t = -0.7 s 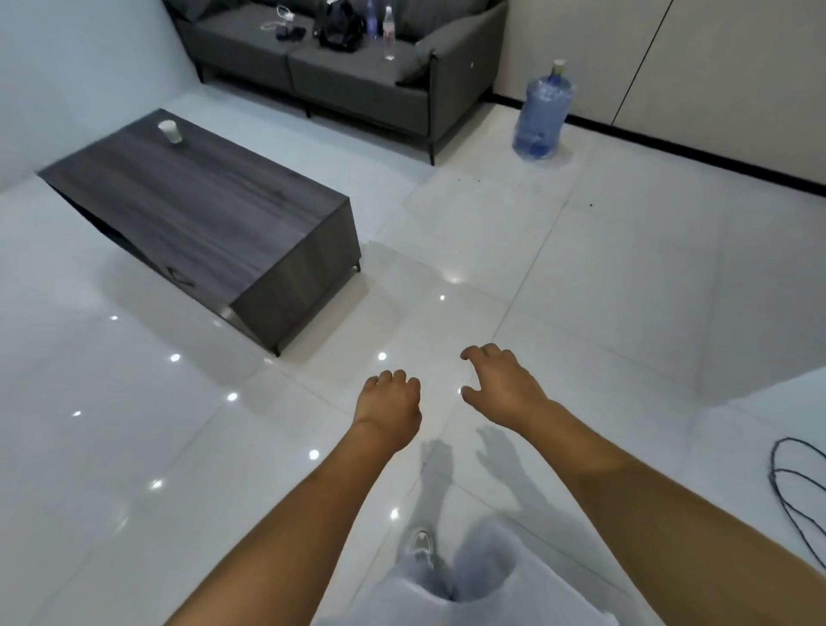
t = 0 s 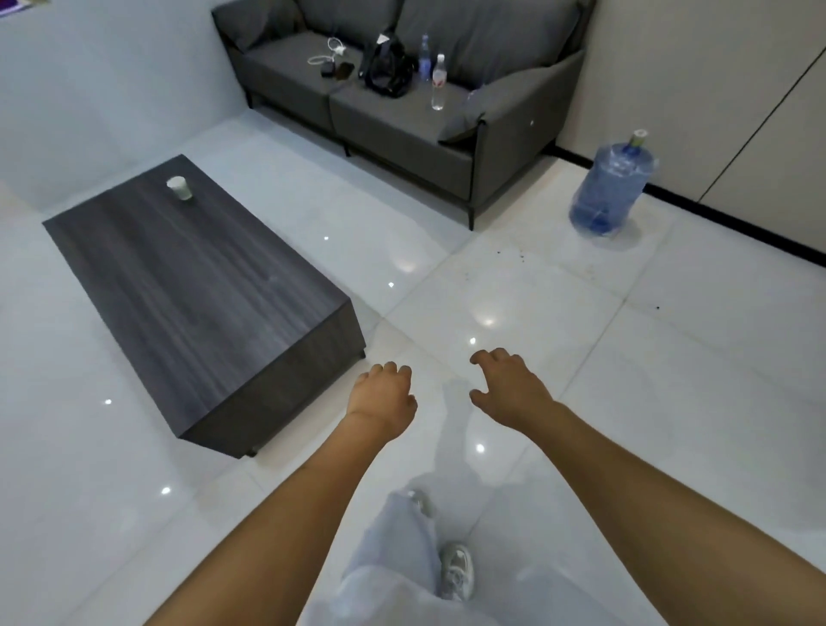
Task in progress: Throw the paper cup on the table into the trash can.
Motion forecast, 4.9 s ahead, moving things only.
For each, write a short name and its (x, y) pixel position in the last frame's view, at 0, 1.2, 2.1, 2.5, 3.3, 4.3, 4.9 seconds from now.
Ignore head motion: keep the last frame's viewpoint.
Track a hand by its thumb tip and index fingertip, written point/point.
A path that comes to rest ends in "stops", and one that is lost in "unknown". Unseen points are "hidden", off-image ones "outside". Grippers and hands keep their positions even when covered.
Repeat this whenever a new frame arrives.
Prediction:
white paper cup: (179, 188) (179, 188) (179, 188) (179, 188) (179, 188) (168, 155) (272, 144)
left hand: (411, 388)/(405, 373) (340, 120)/(331, 125) (225, 82)/(220, 90) (188, 99)/(185, 109) (168, 165)/(168, 176) (171, 149)/(173, 162) (294, 126)/(302, 138)
right hand: (473, 387)/(475, 356) (374, 105)/(366, 99) (251, 65)/(242, 64) (200, 85)/(188, 88) (171, 159)/(156, 166) (170, 146)/(160, 160) (271, 135)/(270, 150)

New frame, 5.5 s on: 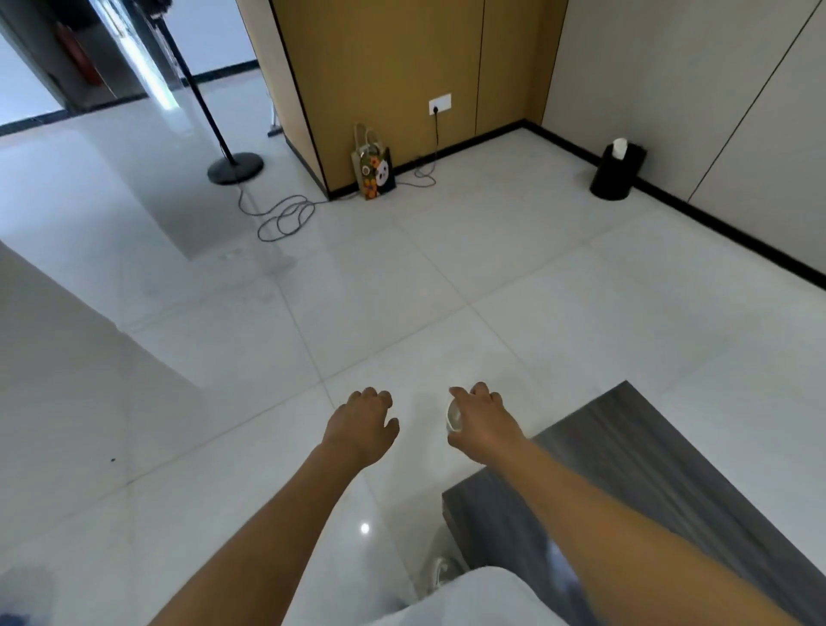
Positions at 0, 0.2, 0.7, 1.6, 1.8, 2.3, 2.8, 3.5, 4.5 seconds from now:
white paper cup: (454, 416) (453, 336) (461, 203) (565, 90) (588, 74) (641, 57) (667, 45) (646, 59) (617, 143)
left hand: (395, 413)/(387, 396) (398, 342)/(392, 331) (420, 198)/(418, 196) (533, 85)/(530, 88) (560, 72)/(557, 75) (613, 46)/(610, 49) (639, 40)/(634, 44) (621, 53)/(614, 58) (601, 135)/(597, 139)
right hand: (450, 432)/(452, 387) (449, 348)/(454, 313) (454, 207)/(468, 189) (560, 92)/(569, 83) (584, 76)/(593, 67) (635, 58)/(645, 53) (664, 45)/(670, 41) (645, 58)/(644, 58) (615, 144)/(613, 141)

